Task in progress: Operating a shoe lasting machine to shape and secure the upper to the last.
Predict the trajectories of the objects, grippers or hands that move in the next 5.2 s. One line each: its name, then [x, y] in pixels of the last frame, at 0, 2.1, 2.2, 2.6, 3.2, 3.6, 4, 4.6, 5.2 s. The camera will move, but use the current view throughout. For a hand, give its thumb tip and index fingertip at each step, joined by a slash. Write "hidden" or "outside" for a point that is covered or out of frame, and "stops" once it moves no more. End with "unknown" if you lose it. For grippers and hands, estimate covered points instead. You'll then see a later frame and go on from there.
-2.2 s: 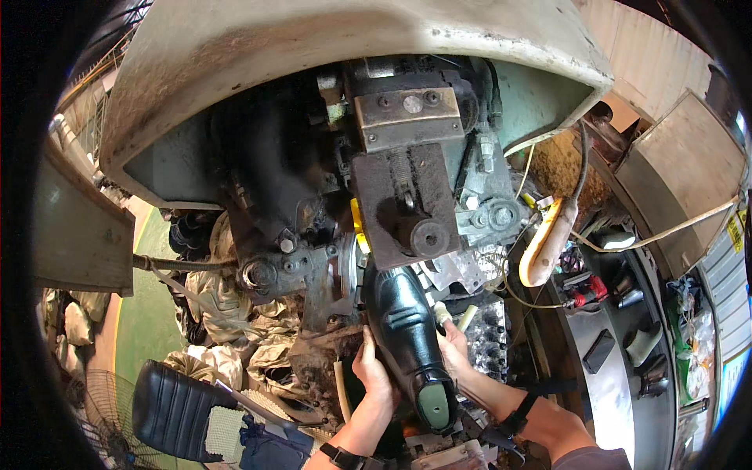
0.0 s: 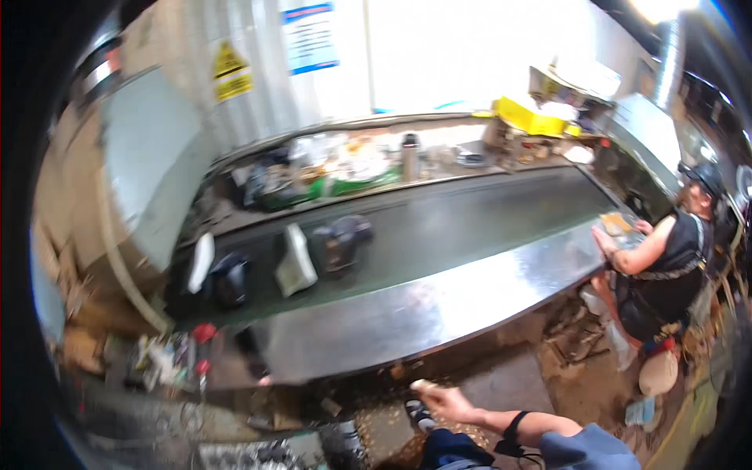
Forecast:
black leather shoe on green last: hidden hidden hidden hidden hidden [302, 312] [390, 266] [520, 205] [530, 189]
black leather shoe upper: [344, 241] [344, 241] [344, 241] [344, 241] [344, 241] [344, 241] [344, 241] [344, 241] [414, 249]
right hand: [423, 401]/[416, 384] [450, 265]/[455, 261] [431, 276]/[434, 271] [406, 324]/[407, 317] [377, 324]/[380, 311] [330, 270]/[306, 293] [386, 260]/[386, 247] [502, 224]/[516, 214] [423, 245]/[440, 252]

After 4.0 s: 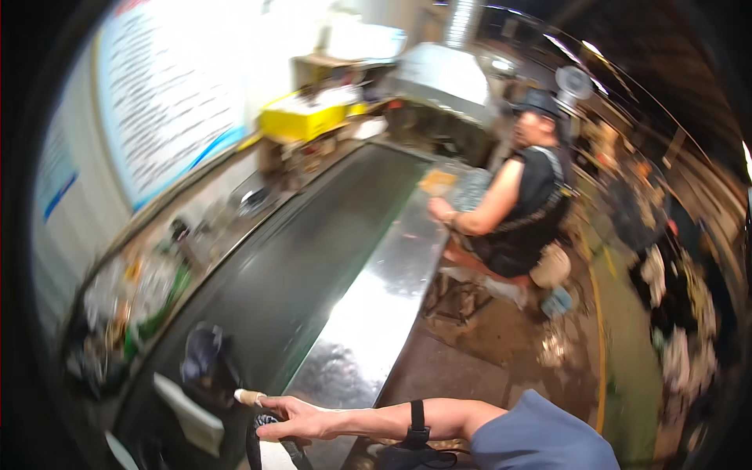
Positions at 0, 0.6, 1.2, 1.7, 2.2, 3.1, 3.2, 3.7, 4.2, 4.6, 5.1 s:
black leather shoe on green last: [275, 446] [352, 226] [356, 203] [356, 203] hidden hidden hidden hidden hidden hidden hidden
black leather shoe upper: [210, 362] [210, 362] [269, 334] [319, 367] [317, 400] [314, 458] [316, 456] outside outside hidden hidden
green shoe last with white insole: [190, 416] [190, 416] [190, 416] [205, 420] [282, 456] [363, 469] [367, 469] outside outside hidden hidden
left hand: outside outside [219, 423]/[197, 425] [235, 453]/[203, 433] [360, 469]/[354, 467] [257, 437]/[260, 439] [272, 431]/[267, 436] [260, 468]/[261, 469] unknown
right hand: [262, 428]/[246, 395] [341, 257]/[351, 236] [275, 339]/[294, 326] [367, 370]/[367, 356] [384, 375]/[374, 359] outside/[356, 438] outside/[360, 444] outside/[346, 445] outside unknown

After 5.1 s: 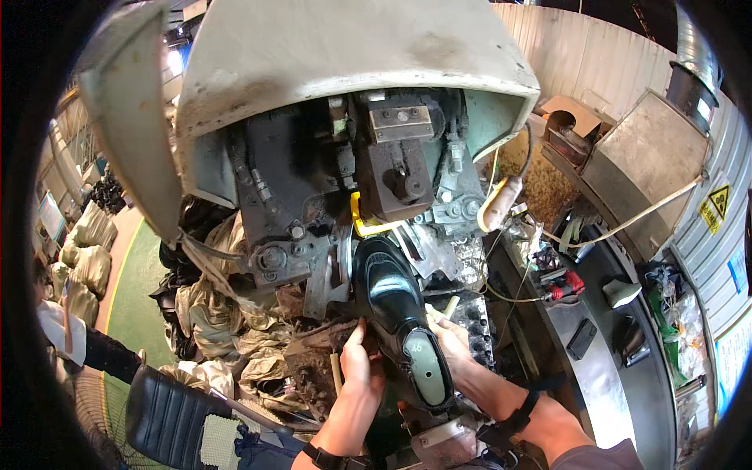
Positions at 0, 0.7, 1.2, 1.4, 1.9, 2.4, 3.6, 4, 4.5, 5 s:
green shoe last with white insole: [425, 364] [429, 377] [423, 380] [424, 381] [426, 384] [425, 377] stops
left hand: [360, 320]/[379, 316] [364, 328]/[377, 324] [362, 325]/[374, 323] [362, 326]/[376, 323] [361, 320]/[379, 317] [358, 325]/[376, 323] [341, 348]/[347, 346] [306, 390]/[311, 390] [304, 398]/[310, 398] [411, 365]/[387, 343]
right hand: [426, 317]/[423, 308] [420, 323]/[417, 310] [416, 319]/[414, 307] [418, 319]/[417, 307] [422, 315]/[417, 306] [422, 319]/[418, 313] [456, 316]/[459, 312] [503, 343]/[530, 325] [485, 371]/[496, 364] [521, 396]/[529, 384]

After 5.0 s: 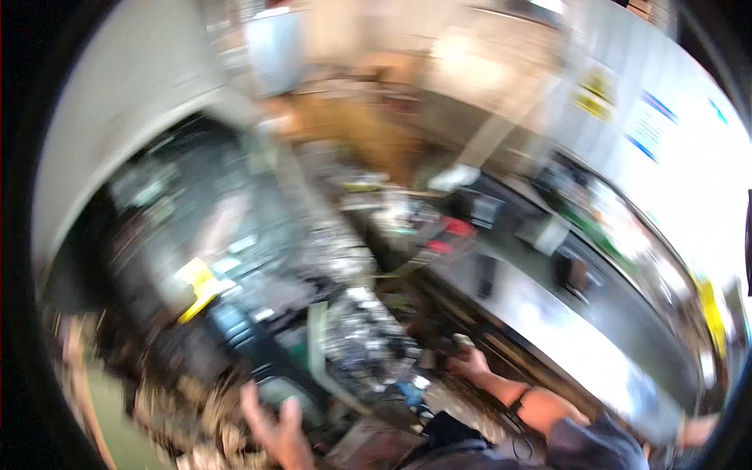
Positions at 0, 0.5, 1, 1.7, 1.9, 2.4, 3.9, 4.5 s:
black leather shoe upper: [253, 347] [253, 347] [253, 347] [253, 347] [253, 347] [253, 347] [253, 347] [441, 303]
green shoe last with white insole: [288, 397] hidden hidden hidden hidden hidden hidden [490, 297]
black leather shoe upper: [575, 273] [575, 273] [575, 273] [586, 310] [578, 322] [584, 320] [568, 307] [589, 277]
left hand: [281, 400]/[253, 387] [281, 388]/[229, 380] [354, 380]/[322, 369] [552, 293]/[547, 311] [543, 324]/[544, 329] [543, 319]/[544, 321] [359, 363]/[337, 352] [480, 345]/[478, 321]
right hand: [451, 359]/[454, 344] [548, 406]/[560, 390] [577, 310]/[585, 320] [590, 331]/[596, 325] [588, 355]/[589, 353] [581, 348]/[579, 345] [583, 336]/[581, 332] [587, 307]/[586, 281]

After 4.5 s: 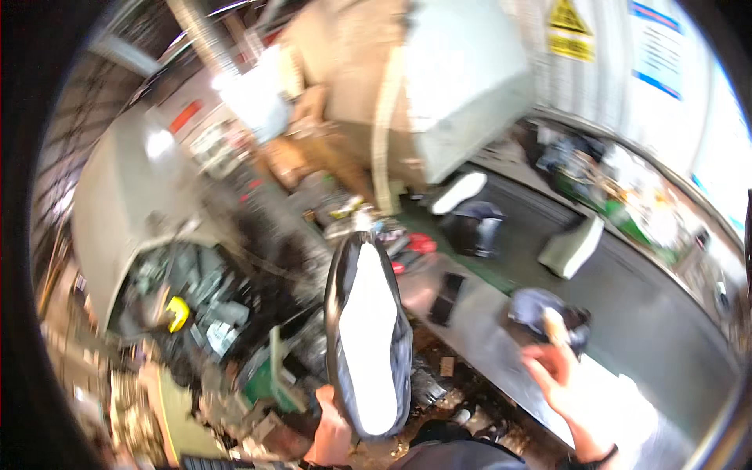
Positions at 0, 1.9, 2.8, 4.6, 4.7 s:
black leather shoe upper: [546, 320] hidden [588, 378] [589, 415] [594, 419]
left hand: [341, 384]/[365, 361] [278, 245]/[251, 234] [649, 234]/[652, 208] [553, 306]/[548, 303] [566, 309]/[562, 306]

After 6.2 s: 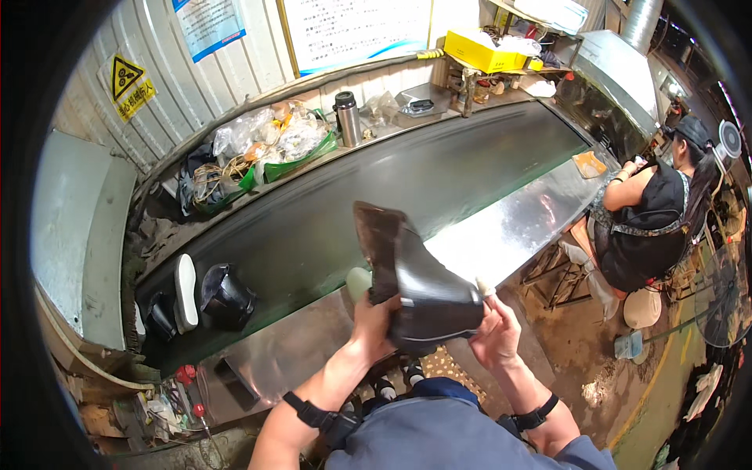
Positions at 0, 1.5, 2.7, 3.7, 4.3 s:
black leather shoe upper: [417, 286] [398, 326] [393, 328] [297, 469] outside
green shoe last with white insole: [362, 288] [358, 278] hidden outside outside
left hand: [403, 291]/[404, 281] [359, 283]/[360, 284] [376, 291]/[352, 290] [217, 465]/[231, 459] unknown
right hand: [494, 300]/[479, 277] [439, 385]/[458, 355] [421, 358]/[424, 341] [305, 447]/[292, 431] outside

